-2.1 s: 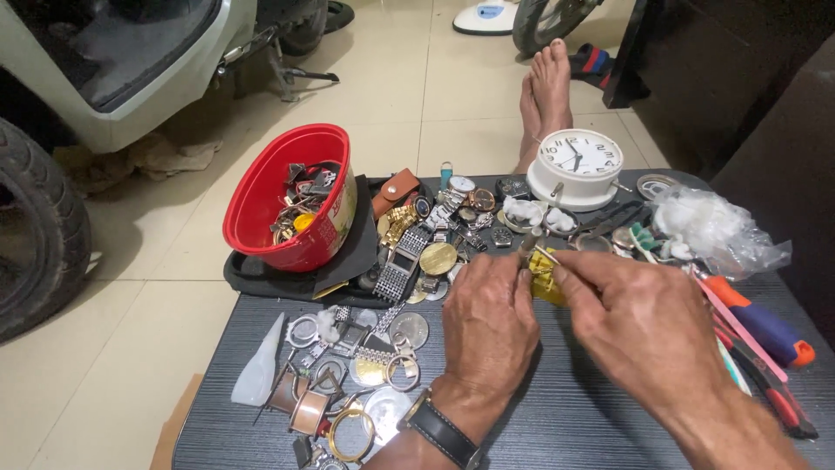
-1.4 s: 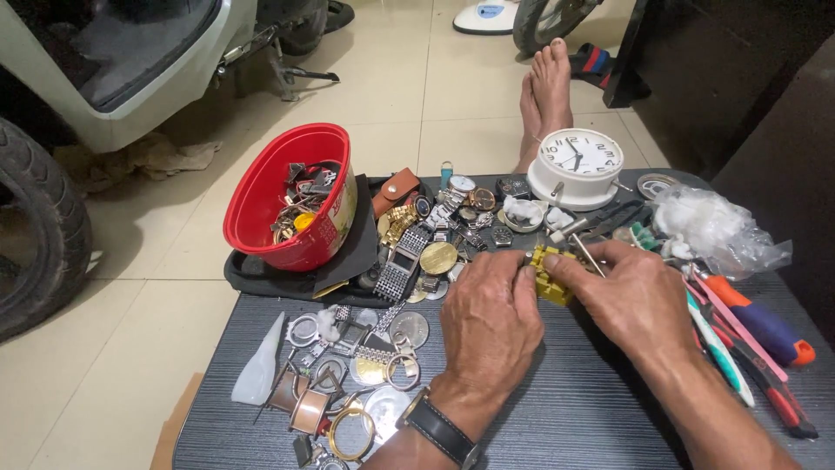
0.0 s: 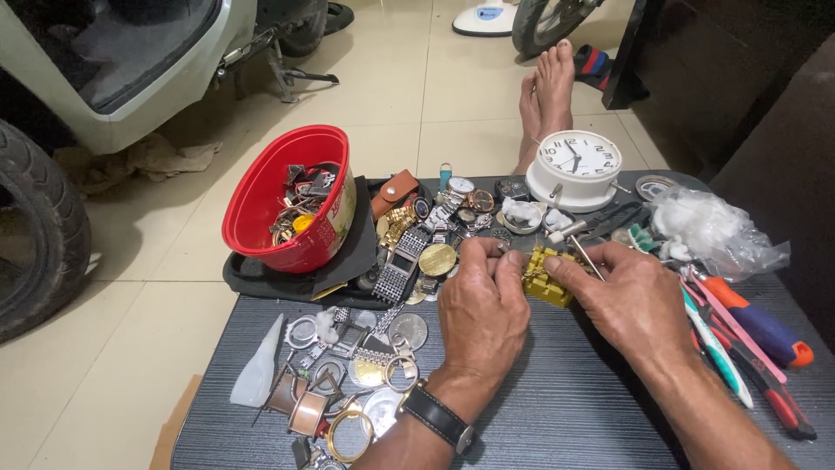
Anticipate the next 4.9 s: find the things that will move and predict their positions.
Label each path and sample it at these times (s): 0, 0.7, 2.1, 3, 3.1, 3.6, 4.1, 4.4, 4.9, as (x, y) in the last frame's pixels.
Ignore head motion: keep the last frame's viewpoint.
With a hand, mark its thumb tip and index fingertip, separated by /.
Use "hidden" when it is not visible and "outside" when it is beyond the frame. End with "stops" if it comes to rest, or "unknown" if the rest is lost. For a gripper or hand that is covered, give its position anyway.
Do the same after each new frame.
small watchmaker's hammer: (583, 253) (582, 253) (577, 218) (585, 213) (586, 236) (569, 298) (582, 237) (579, 227) (604, 210)
gold bracelet watch: hidden (538, 275) (556, 264) stops
small metal pin punch: (504, 248) (505, 248) (536, 243) (535, 247) (535, 250) (523, 249) (535, 250) stops
left hand: (511, 255)/(504, 253) (517, 259)/(508, 254) (527, 263)/(530, 258) (526, 266)/(531, 257) (526, 268)/(530, 264) (525, 270)/(525, 265) (528, 271)/(538, 258) stops
right hand: (555, 266)/(581, 268) (554, 266)/(583, 270) (594, 235)/(587, 231) (599, 234)/(588, 230) (592, 256)/(584, 272) (545, 326)/(544, 302) (591, 266)/(587, 247) (595, 256)/(592, 232) (609, 229)/(607, 223)

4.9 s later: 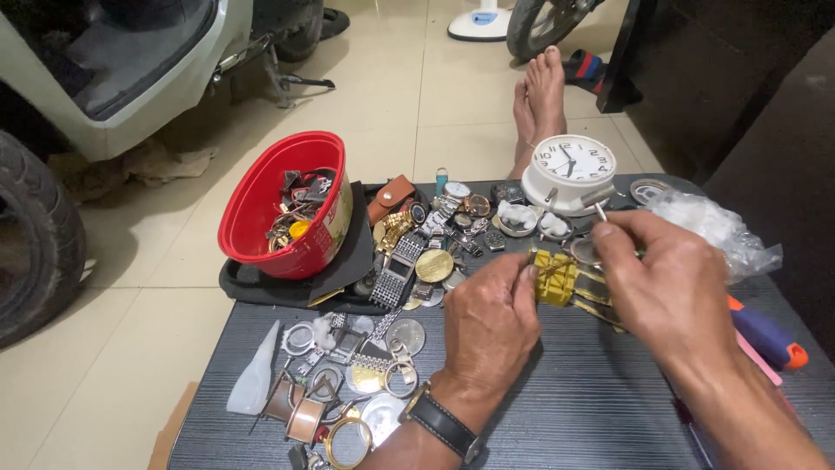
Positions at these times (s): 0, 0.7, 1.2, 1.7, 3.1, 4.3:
small watchmaker's hammer: (601, 214) (581, 288) (592, 275) (580, 296) (574, 291) (574, 290)
yellow watch band holder block: (555, 278) (542, 309) stops
gold bracelet watch: (552, 270) (533, 299) (529, 298) stops
small metal pin punch: (532, 253) (504, 260) (487, 256) stops
left hand: (524, 273)/(534, 265) (506, 278)/(503, 260) (495, 269)/(497, 263) (494, 272)/(496, 269) stops
right hand: (607, 233)/(605, 227) (578, 310)/(583, 307) (593, 293)/(584, 299) (553, 318)/(569, 311) (560, 316)/(580, 303) (561, 317)/(580, 304)

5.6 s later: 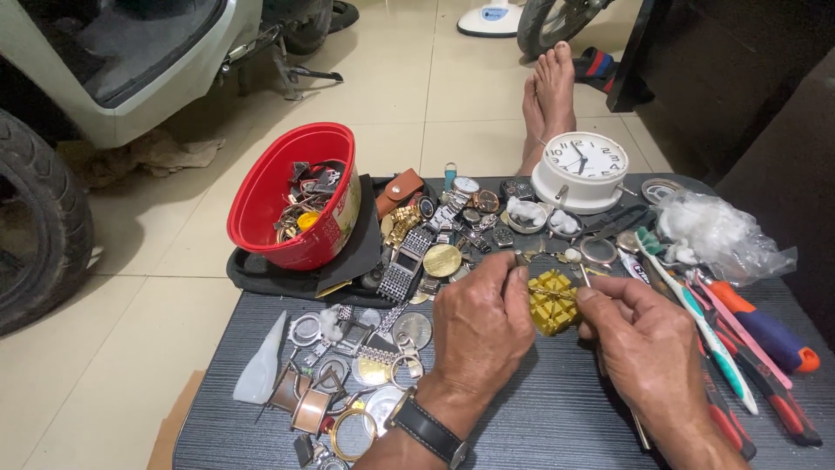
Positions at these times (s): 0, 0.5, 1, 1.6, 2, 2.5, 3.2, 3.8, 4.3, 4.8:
small watchmaker's hammer: (586, 277) (585, 266) (564, 259) (562, 251) (601, 231) (600, 285) (590, 272) (589, 270) stops
small metal pin punch: (521, 260) (529, 263) (529, 260) (527, 259) (526, 259) (499, 256) hidden hidden hidden (507, 257)
left hand: (515, 274)/(520, 267) (521, 278)/(523, 264) (523, 280)/(529, 272) (521, 282)/(530, 267) (522, 277)/(525, 264) (502, 272)/(499, 219) (511, 302)/(519, 286) (514, 299)/(521, 286) (501, 284)/(510, 238) (510, 270)/(509, 264)
right hand: (586, 300)/(584, 291) (596, 297)/(600, 274) (588, 283)/(575, 265) (588, 288)/(574, 262) (607, 260)/(609, 243) (573, 307)/(601, 287) (577, 295)/(584, 305) (585, 299)/(583, 306) (595, 296)/(587, 305) (600, 292)/(591, 298)

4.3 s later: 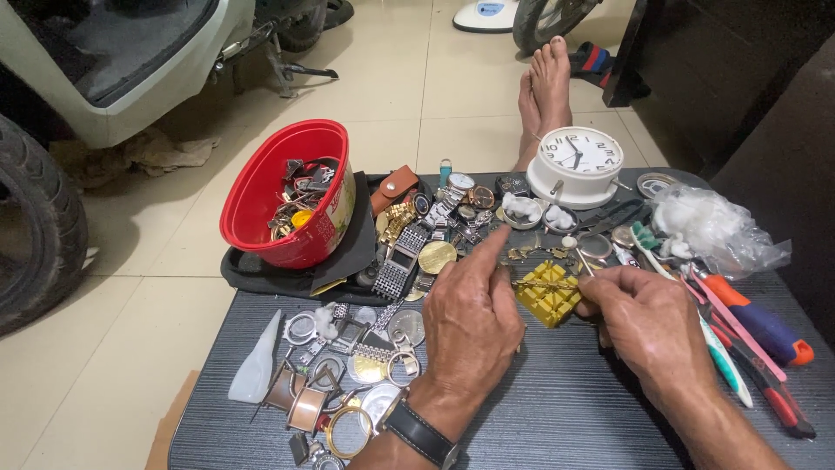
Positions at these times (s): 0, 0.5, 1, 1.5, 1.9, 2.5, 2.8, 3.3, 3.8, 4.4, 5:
small watchmaker's hammer: (584, 262) (587, 259) (585, 262) (586, 263) (585, 262) (599, 246) (631, 238) (614, 256) (623, 249) (578, 245) (579, 244)
yellow watch band holder block: (548, 294) (551, 293) (567, 290) (568, 290) (568, 291) (585, 288) (577, 293) (577, 289) (580, 292) (578, 295) (575, 299)
gold bracelet watch: (538, 285) (539, 284) (568, 285) (569, 286) (570, 287) hidden hidden hidden hidden hidden hidden
small metal pin punch: hidden (501, 251) (545, 249) (543, 251) (542, 252) (574, 259) (573, 259) (573, 262) (577, 263) hidden hidden
left hand: (496, 278)/(504, 231) (505, 263)/(503, 258) (551, 260)/(550, 255) (550, 264)/(546, 254) (549, 266)/(547, 260) (574, 268)/(569, 280) (571, 273)/(571, 270) (567, 274)/(570, 269) (565, 277)/(570, 270) (560, 285)/(567, 281) (555, 289)/(563, 291)
right hand: (590, 289)/(582, 298) (595, 284)/(586, 290) (587, 293)/(582, 298) (588, 292)/(584, 296) (587, 291)/(582, 295) (605, 278)/(599, 271) (656, 278)/(652, 253) (645, 292)/(636, 282) (649, 284)/(648, 269) (574, 275)/(579, 268) (578, 268)/(582, 268)

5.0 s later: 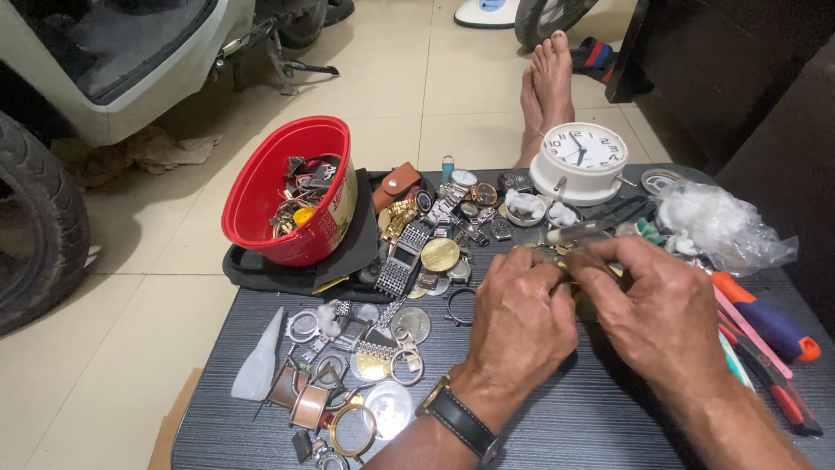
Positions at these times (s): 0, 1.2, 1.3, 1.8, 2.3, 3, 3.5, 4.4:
small watchmaker's hammer: (582, 243) (622, 240) (635, 247) (611, 259) (609, 260) (609, 261) (595, 269) (594, 258)
yellow watch band holder block: (578, 298) (575, 293) (565, 290) stops
small metal pin punch: hidden (571, 260) (550, 246) (529, 246) (540, 248) (541, 247) (527, 247) (530, 256)
left hand: (558, 288)/(565, 290) (563, 272)/(571, 261) (537, 264)/(545, 253) (535, 260)/(527, 252) (544, 260)/(542, 258) (543, 262)/(541, 258) (534, 255)/(534, 256) (534, 271)/(532, 263)
right hand: (581, 267)/(585, 267) (586, 255)/(583, 261) (597, 265)/(595, 259) (574, 285)/(583, 271) (574, 284)/(579, 273) (575, 286)/(581, 276) (612, 294)/(615, 289) (618, 291)/(610, 287)

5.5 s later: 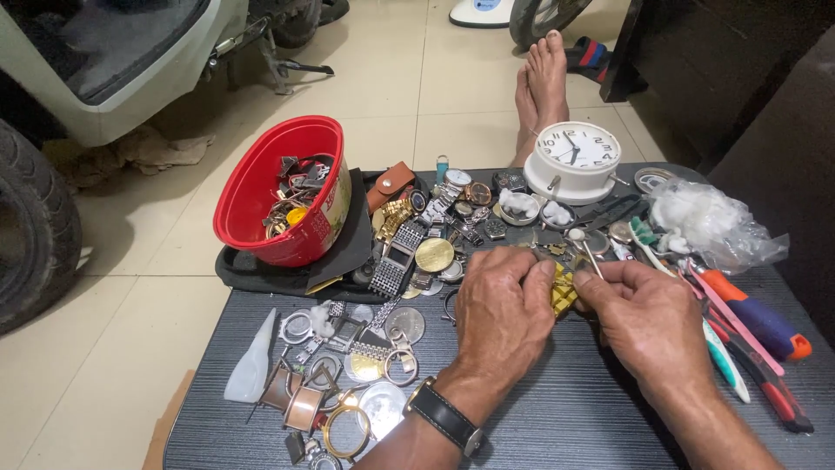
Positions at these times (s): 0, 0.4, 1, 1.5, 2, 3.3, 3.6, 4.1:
small watchmaker's hammer: (591, 257) (592, 259) (593, 259) (593, 260) (618, 233) (615, 233) (658, 205) (600, 255)
left hand: (544, 267)/(545, 280) (549, 269)/(550, 281) (547, 268)/(548, 280) (553, 269)/(549, 283) (557, 273)/(556, 275) (560, 276)/(563, 267) (558, 278)/(562, 271) (549, 271)/(548, 284)
right hand: (583, 287)/(588, 287) (584, 285)/(590, 287) (583, 286)/(588, 288) (585, 285)/(590, 287) (635, 269)/(628, 246) (634, 269)/(632, 252) (675, 237)/(677, 204) (586, 280)/(580, 278)

